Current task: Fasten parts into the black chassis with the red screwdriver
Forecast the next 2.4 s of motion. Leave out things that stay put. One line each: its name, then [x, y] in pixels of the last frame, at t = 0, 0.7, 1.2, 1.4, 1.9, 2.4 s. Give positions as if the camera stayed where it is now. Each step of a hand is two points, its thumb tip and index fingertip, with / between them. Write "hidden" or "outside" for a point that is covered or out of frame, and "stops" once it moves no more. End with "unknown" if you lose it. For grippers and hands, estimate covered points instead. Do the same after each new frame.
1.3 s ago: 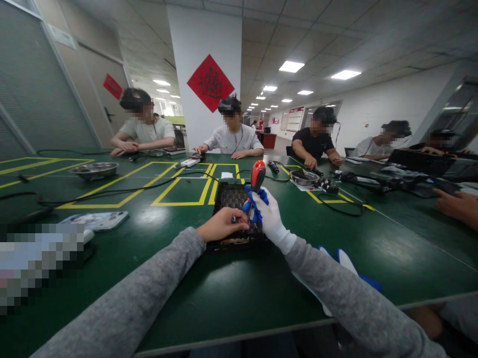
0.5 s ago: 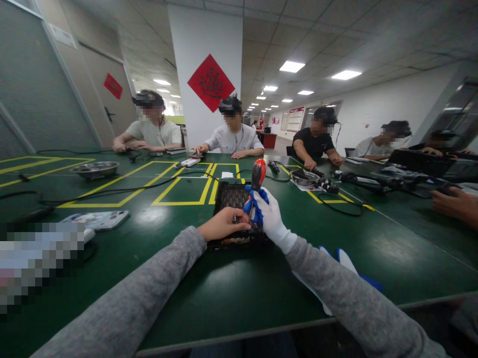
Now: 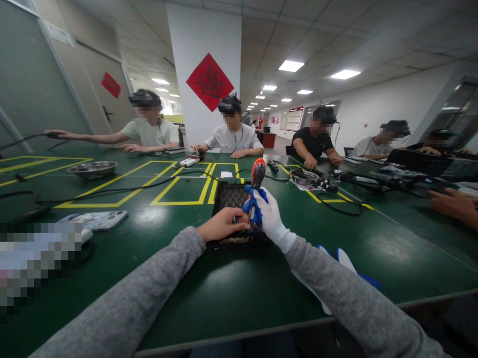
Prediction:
red-handled screwdriver: [255, 185] [256, 185] [258, 186] [258, 185] [263, 177] [197, 185]
left hand: [251, 227]/[248, 227] [250, 223]/[249, 227] [251, 223]/[251, 228] [251, 224]/[248, 226] [250, 211]/[249, 218] [197, 196]/[197, 200]
right hand: [256, 191]/[250, 192] [255, 191]/[250, 192] [256, 192]/[251, 190] [256, 191]/[251, 189] [261, 186]/[253, 183] [258, 201]/[267, 197]

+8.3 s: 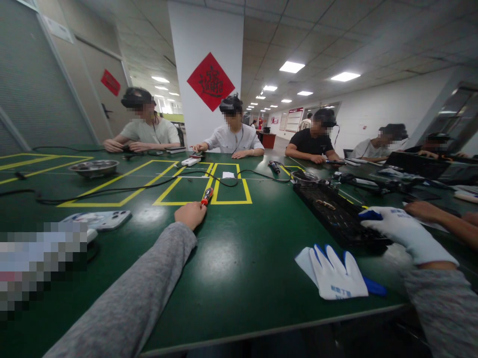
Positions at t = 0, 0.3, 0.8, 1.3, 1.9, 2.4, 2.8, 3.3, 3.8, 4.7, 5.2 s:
red-handled screwdriver: [206, 199] [206, 199] [205, 198] [206, 197] [204, 188] [267, 187] [273, 196] hidden hidden [272, 210] [272, 210]
black chassis: [332, 212] [332, 211] [309, 207] [286, 202] [246, 221] stops
small brass-colored metal part: [326, 206] [326, 206] [326, 206] [278, 191] [246, 210] [246, 210] [246, 210] [246, 210] [243, 208] [239, 243] [238, 246]
left hand: [206, 206]/[202, 212] [206, 206]/[202, 212] [206, 205]/[201, 211] [206, 204]/[200, 211] [206, 198]/[203, 206] [230, 201]/[231, 190] [223, 208]/[226, 195] [222, 207]/[225, 195] [222, 207]/[227, 199] [222, 204]/[222, 195] [221, 204]/[220, 196]
right hand: [362, 222]/[361, 217] [349, 206]/[351, 199] unknown

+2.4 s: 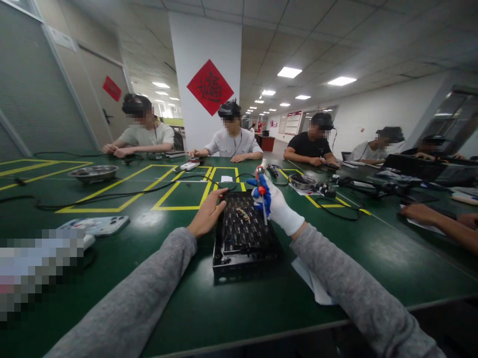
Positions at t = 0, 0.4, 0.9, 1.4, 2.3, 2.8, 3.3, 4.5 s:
red-handled screwdriver: [262, 193] [270, 201] hidden hidden [267, 216] stops
small brass-colored metal part: [243, 215] [243, 215] [243, 215] [239, 214] [234, 249] stops
left hand: [226, 206]/[228, 195] [220, 213]/[223, 200] [219, 212]/[222, 200] [219, 213]/[225, 204] [219, 210]/[220, 200] stops
right hand: [261, 179]/[250, 187] [266, 203]/[273, 205] [249, 208]/[250, 196] [245, 215]/[241, 209] [242, 245]/[235, 235] [241, 254]/[235, 244] [240, 251]/[236, 246] [239, 248]/[237, 246]

